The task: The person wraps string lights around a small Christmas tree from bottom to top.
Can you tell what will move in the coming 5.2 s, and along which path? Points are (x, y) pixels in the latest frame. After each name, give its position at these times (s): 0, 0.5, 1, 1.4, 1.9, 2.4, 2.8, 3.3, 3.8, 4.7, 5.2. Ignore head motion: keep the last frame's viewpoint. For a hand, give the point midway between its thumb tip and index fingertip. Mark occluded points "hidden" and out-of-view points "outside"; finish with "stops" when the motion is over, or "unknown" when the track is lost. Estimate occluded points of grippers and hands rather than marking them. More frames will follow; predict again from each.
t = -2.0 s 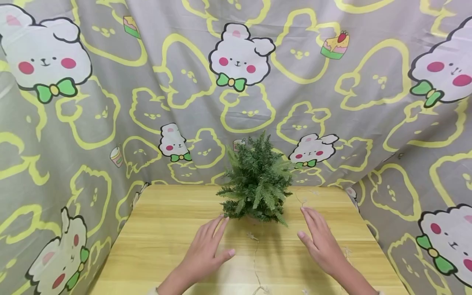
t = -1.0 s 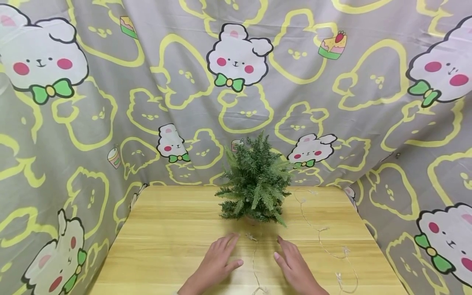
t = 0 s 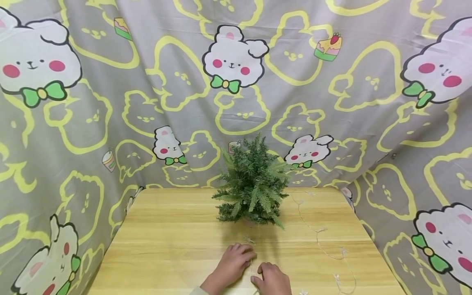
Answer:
star string lights: (323, 249) (323, 246) (321, 243) (324, 244) (331, 245) (329, 247) (324, 246) (325, 245) (323, 245) (298, 239) (302, 218)
left hand: (254, 262) (256, 267) (254, 270) (248, 259) (239, 249) (238, 247) (232, 244) (223, 234) (214, 222) (221, 215) (224, 216)
right hand: (254, 280) (260, 281) (260, 270) (263, 270) (261, 270) (250, 266) (259, 261) (263, 270) (263, 266) (297, 234) (308, 216)

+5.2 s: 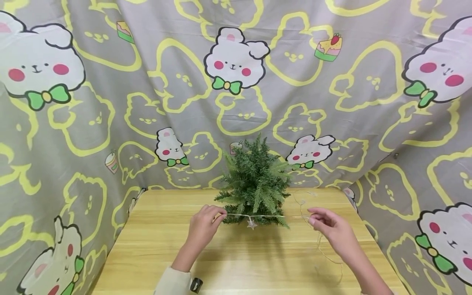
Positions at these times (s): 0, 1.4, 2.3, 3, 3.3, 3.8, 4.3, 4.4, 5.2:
star string lights: (304, 218) (297, 223) (302, 224) (309, 226) (310, 225) (313, 225) (316, 226) (316, 226) (322, 236)
left hand: (226, 217) (282, 227) (302, 222) (300, 220) (299, 219) stops
right hand: (310, 216) (299, 223) (305, 221) (332, 238) (340, 241) (365, 247) (381, 249) (383, 250) (392, 248)

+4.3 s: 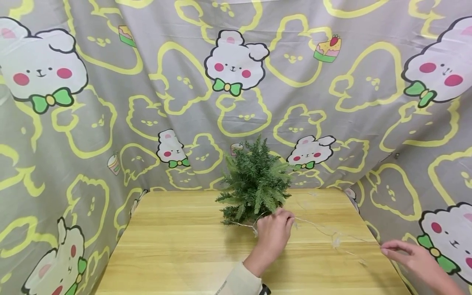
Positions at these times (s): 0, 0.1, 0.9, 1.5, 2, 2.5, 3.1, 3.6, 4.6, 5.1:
star string lights: (317, 227) (317, 227) (323, 236) (332, 229) (332, 232) (330, 227) (325, 200) (318, 187) (326, 186) (310, 176)
left hand: (296, 219) (295, 219) (297, 219) (311, 216) (354, 209) (358, 200) (338, 179) (327, 165) (309, 141) (295, 128)
right hand: (382, 250) (384, 250) (393, 248) (379, 219) (361, 199) (355, 189) (351, 196) (358, 203) (349, 212) (339, 213)

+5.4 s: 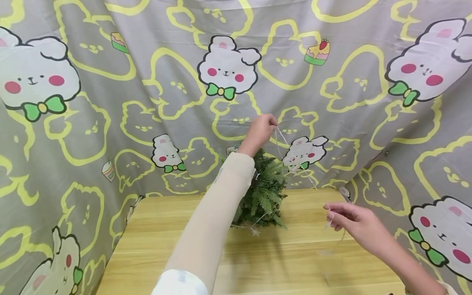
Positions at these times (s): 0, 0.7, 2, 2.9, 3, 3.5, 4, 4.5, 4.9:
star string lights: (296, 168) (286, 167) (270, 178) (263, 185) (261, 185) (258, 189) (261, 194) (260, 196) (254, 194)
left hand: (278, 126) (260, 122) (239, 140) (238, 148) (234, 144) (235, 161) (257, 182) (254, 181) (242, 159)
right hand: (328, 212) (322, 215) (313, 211) (286, 192) (286, 192) (282, 197) (281, 204) (277, 214) (274, 223)

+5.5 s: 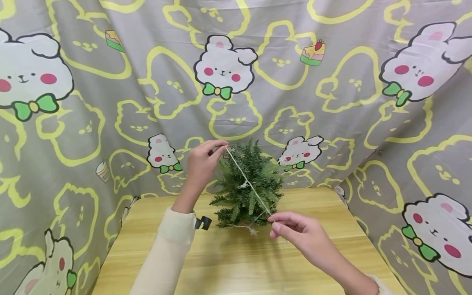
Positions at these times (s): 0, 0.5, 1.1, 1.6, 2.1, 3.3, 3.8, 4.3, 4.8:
star string lights: (249, 185) (245, 187) (240, 187) (240, 191) (243, 198) (251, 214) (253, 213) (260, 215) (260, 215)
left hand: (228, 145) (218, 147) (209, 143) (206, 150) (208, 171) (225, 195) (226, 194) (271, 200) (277, 206)
right hand: (272, 225) (271, 229) (269, 227) (276, 229) (290, 226) (306, 225) (308, 217) (301, 198) (295, 199)

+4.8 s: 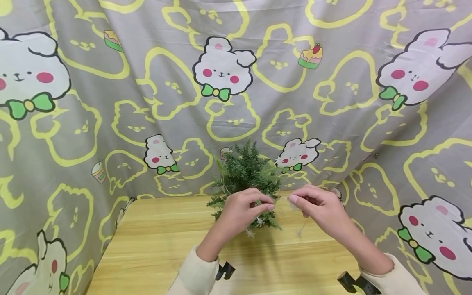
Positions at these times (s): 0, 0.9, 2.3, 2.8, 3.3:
star string lights: (258, 216) (258, 212) (255, 198) (253, 197) (244, 198)
left hand: (274, 207) (268, 191) (275, 193) stops
right hand: (293, 200) (308, 201) (297, 152) (276, 147) (265, 156)

